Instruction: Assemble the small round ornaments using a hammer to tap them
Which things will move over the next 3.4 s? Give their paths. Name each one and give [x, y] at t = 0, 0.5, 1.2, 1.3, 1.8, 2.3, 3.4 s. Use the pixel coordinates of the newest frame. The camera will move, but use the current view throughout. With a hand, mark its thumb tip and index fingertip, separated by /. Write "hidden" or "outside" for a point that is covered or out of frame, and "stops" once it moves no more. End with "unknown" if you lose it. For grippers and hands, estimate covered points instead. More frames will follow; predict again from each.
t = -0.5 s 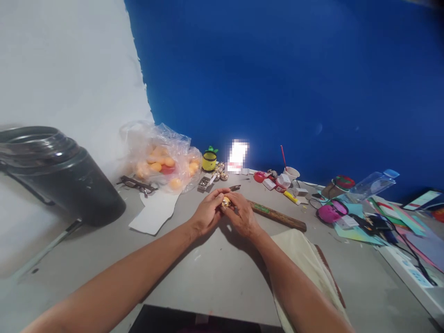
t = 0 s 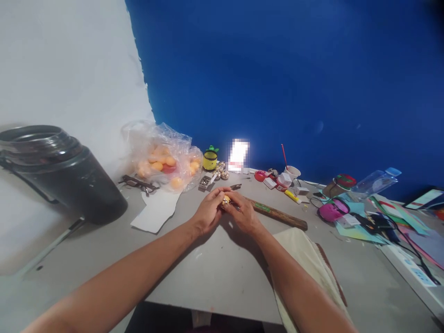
small round gold ornament: [225, 200] [225, 201] [225, 200] [225, 200] [225, 194] [217, 191] [217, 197]
claw hammer with wooden handle: [266, 210] [266, 210] [266, 210] [266, 210] [265, 210] [268, 199] [268, 196]
left hand: [228, 190]/[230, 190] [228, 190]/[230, 191] [221, 183]/[233, 190] [222, 184]/[233, 189] [227, 193]/[230, 188] [226, 199]/[224, 186] [223, 204]/[224, 196]
right hand: [223, 203]/[218, 197] [225, 204]/[219, 197] [225, 200]/[219, 201] [229, 197]/[221, 198] [237, 203]/[241, 199] [249, 189]/[251, 185] [244, 190]/[242, 186]

